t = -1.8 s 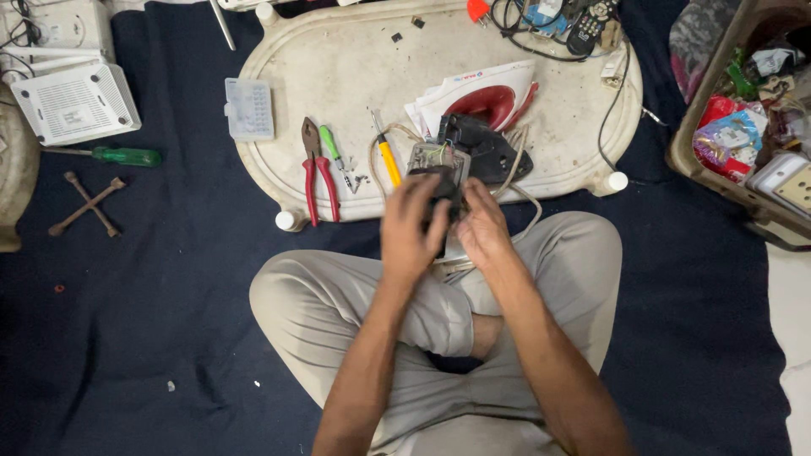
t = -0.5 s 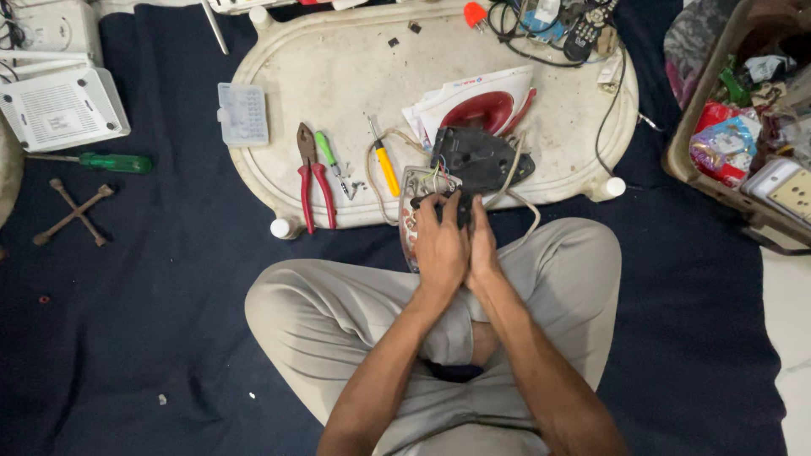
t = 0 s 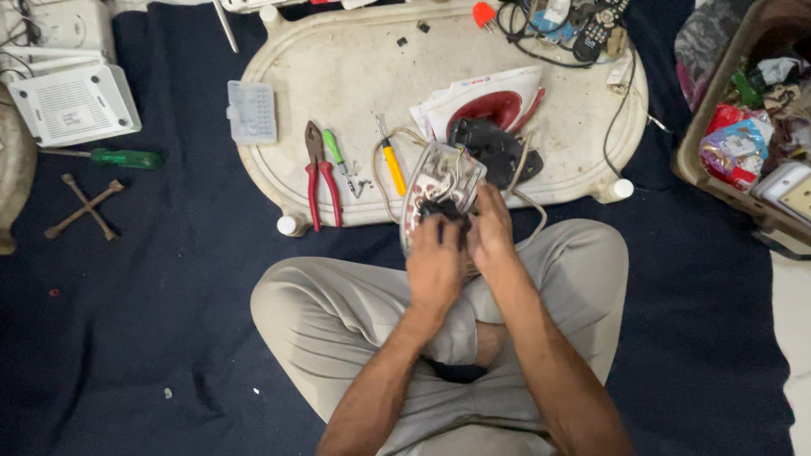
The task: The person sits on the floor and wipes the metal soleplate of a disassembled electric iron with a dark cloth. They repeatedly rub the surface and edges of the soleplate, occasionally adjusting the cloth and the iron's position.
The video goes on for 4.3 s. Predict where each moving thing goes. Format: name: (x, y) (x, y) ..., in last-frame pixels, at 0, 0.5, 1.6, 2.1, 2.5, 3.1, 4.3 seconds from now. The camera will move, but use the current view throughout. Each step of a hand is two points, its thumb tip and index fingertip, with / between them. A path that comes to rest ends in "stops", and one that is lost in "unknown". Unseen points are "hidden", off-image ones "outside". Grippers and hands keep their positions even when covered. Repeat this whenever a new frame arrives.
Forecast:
dark cloth: (442, 215) (449, 196) (399, 212) (402, 205) (442, 177) (461, 182) (447, 215)
metal iron soleplate: (436, 196) (431, 198) (438, 199) (439, 210) (439, 232) (439, 232) (433, 203)
left hand: (456, 244)/(455, 218) (463, 224)/(460, 188) (382, 209)/(387, 192) (392, 198)/(382, 198) (434, 181)/(425, 168) (446, 194)/(437, 181) (424, 207)/(426, 183)
right hand: (480, 185)/(473, 182) (478, 194)/(469, 191) (478, 185)/(474, 186) (474, 189)/(476, 171) (460, 201)/(464, 173) (472, 202)/(482, 170) (457, 221)/(462, 196)

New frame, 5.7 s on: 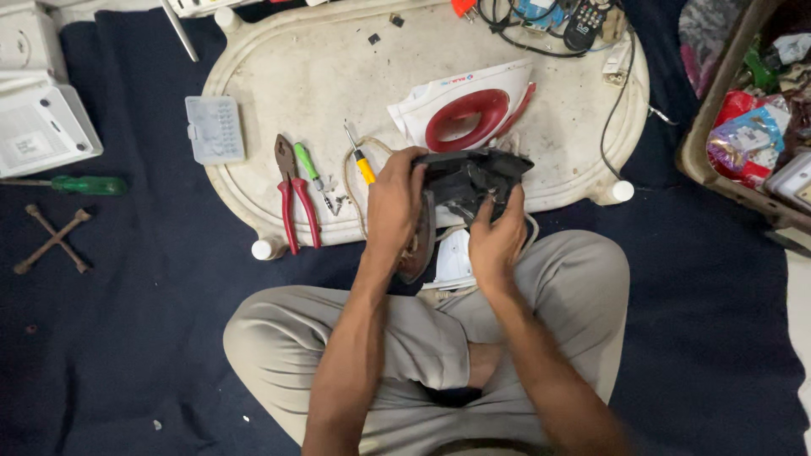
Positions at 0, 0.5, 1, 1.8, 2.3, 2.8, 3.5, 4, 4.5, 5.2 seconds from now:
dark cloth: (484, 193) (496, 181) (518, 183) (439, 194) (443, 178) (458, 153) (445, 141) (463, 136) (422, 182) (432, 175)
black plastic iron cover: (469, 168) (473, 154) (472, 166) (437, 130) (434, 137) (444, 144) (427, 134) (432, 133) (422, 133) (439, 134)
left hand: (422, 163)/(421, 149) (416, 175)/(419, 144) (413, 171)/(417, 149) (385, 162)/(382, 149) (405, 163)/(397, 154) (414, 165)/(411, 149) (413, 164)/(414, 145) (419, 171)/(424, 147) (404, 168)/(413, 146) (411, 169)/(426, 153)
right hand: (488, 199)/(512, 180) (496, 205)/(525, 176) (525, 203)/(557, 177) (461, 213)/(476, 170) (457, 189)/(471, 157) (462, 154)/(480, 126) (427, 157)/(443, 117) (444, 156)/(450, 107) (435, 201)/(437, 169) (434, 173)/(430, 143)

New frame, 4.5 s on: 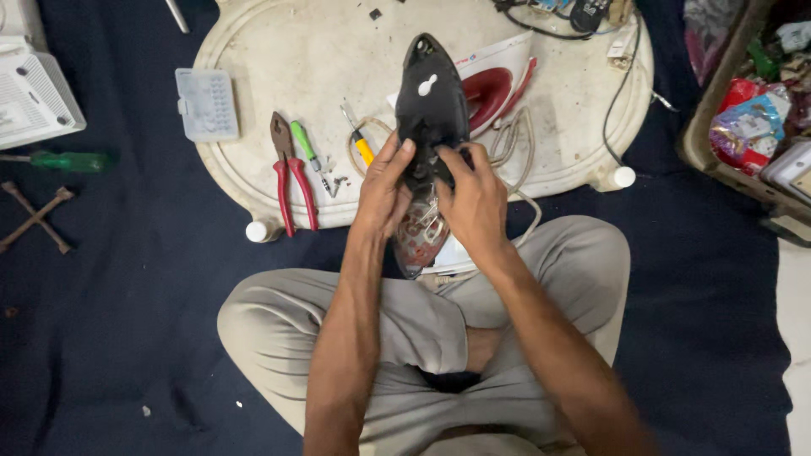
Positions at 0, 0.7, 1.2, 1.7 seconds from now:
black plastic iron cover: (431, 108) (449, 109) (441, 108) (441, 111)
left hand: (412, 145)/(421, 122) (420, 145)/(435, 129) (415, 139)/(430, 125) (406, 133)/(425, 117)
right hand: (443, 181)/(446, 147) (445, 150)/(442, 118) (436, 177)/(438, 136) (435, 195)/(443, 165)

